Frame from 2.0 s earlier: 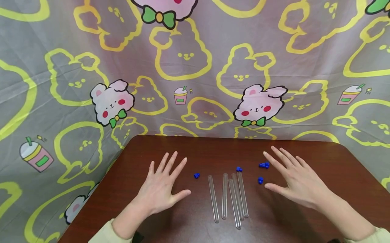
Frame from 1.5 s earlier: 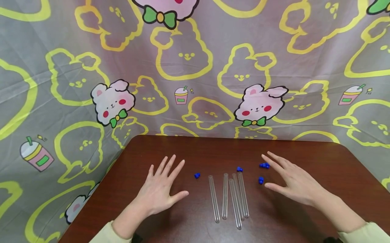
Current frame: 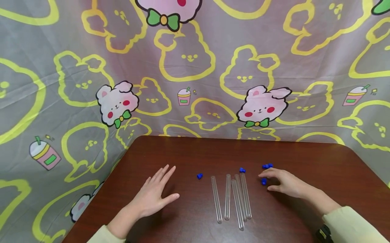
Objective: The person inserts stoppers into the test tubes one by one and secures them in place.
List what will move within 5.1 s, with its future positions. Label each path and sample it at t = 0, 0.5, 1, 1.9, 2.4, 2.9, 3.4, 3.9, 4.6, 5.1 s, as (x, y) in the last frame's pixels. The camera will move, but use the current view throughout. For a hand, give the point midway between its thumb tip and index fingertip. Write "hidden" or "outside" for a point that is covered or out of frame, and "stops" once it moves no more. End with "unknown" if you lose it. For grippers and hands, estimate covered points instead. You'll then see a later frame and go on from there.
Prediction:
clear test tube: (216, 200) (216, 200) (216, 200) (216, 200) (216, 200) (216, 200) (209, 197) (207, 194) (200, 181) (197, 173)
blue stopper: (264, 182) (264, 182) (264, 182) (271, 181) (280, 186) (287, 184) (286, 185) (287, 185) (286, 176) (272, 168)
left hand: (177, 181) (183, 179) (197, 181) (211, 190) (213, 193) (214, 195) (213, 195) (211, 194) (205, 181) (201, 173)
right hand: (263, 184) (262, 183) (263, 184) (270, 183) (279, 189) (286, 187) (284, 187) (286, 188) (285, 178) (272, 172)

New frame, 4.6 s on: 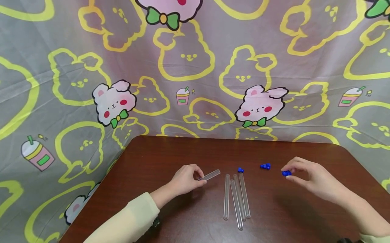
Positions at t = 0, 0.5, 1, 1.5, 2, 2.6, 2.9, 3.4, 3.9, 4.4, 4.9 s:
clear test tube: (200, 181) (197, 172) (199, 170) (202, 170) (205, 173) (209, 176) (212, 177) (214, 176) stops
blue stopper: (286, 173) (273, 166) (265, 162) (262, 162) (256, 164) (249, 167) (246, 169) (244, 170) (242, 170) stops
left hand: (204, 181) (201, 172) (204, 171) (207, 172) (210, 174) (215, 177) (217, 178) (219, 178) stops
right hand: (285, 177) (272, 170) (264, 167) (261, 166) (256, 167) (250, 170) (246, 172) (243, 173) (242, 175) stops

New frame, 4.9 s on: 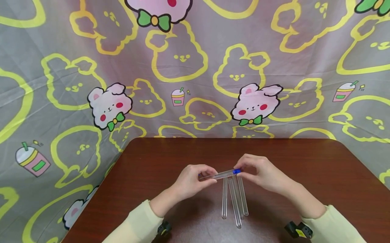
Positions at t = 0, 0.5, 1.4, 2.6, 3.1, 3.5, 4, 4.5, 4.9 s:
clear test tube: (211, 178) (212, 178) (213, 179) (204, 178) (187, 181) (179, 182) (175, 183) stops
blue stopper: (237, 171) (237, 171) (238, 171) (222, 164) (202, 161) (189, 160) (181, 162) (183, 165) (182, 166)
left hand: (217, 179) (218, 179) (219, 180) (208, 177) (193, 176) (183, 175) (179, 175) stops
right hand: (236, 176) (236, 175) (236, 175) (242, 168) (247, 172) (251, 175) (252, 177) (258, 180) (262, 181)

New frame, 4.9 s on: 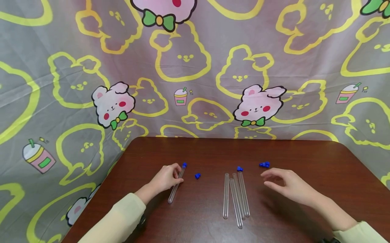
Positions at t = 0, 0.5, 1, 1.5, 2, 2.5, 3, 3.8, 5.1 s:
left hand: (182, 177) (181, 177) (180, 177) (181, 176) (181, 174) (188, 176) (193, 179) (194, 186) (211, 193)
right hand: (263, 182) (263, 181) (263, 181) (272, 174) (276, 169) (277, 169) (277, 167) (272, 165) (268, 168)

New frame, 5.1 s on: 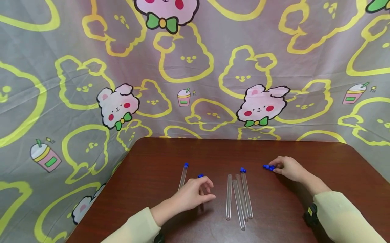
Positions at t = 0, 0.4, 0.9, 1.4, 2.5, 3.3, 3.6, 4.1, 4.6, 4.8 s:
clear test tube: (229, 197) (229, 197) (229, 197) (230, 196) (221, 192) (216, 187) (216, 184) (213, 180) stops
blue stopper: (272, 168) (272, 168) (272, 165) (273, 168) (275, 174) (280, 177) (278, 177) (274, 174) (266, 171) (263, 169)
left hand: (213, 193) (219, 187) (226, 187) (230, 189) (226, 187) (221, 184) (221, 182) stops
right hand: (271, 170) (272, 170) (271, 168) (272, 170) (274, 176) (279, 179) (276, 179) (273, 175) (266, 173) (263, 171)

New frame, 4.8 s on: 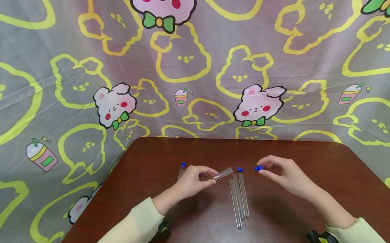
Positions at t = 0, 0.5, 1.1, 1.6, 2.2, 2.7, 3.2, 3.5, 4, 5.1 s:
clear test tube: (211, 180) (209, 183) (211, 184) (213, 185) (214, 185) (215, 185) (216, 185) (216, 185) (218, 186) (197, 187)
blue stopper: (259, 168) (250, 169) (242, 173) (240, 175) (239, 176) (239, 177) (239, 177) (239, 176) (241, 176) (219, 176)
left hand: (216, 179) (215, 183) (216, 185) (218, 185) (220, 186) (220, 186) (221, 186) (222, 186) (224, 186) (202, 187)
right hand: (259, 170) (250, 171) (242, 175) (239, 177) (238, 178) (239, 179) (239, 179) (238, 178) (241, 179) (242, 180)

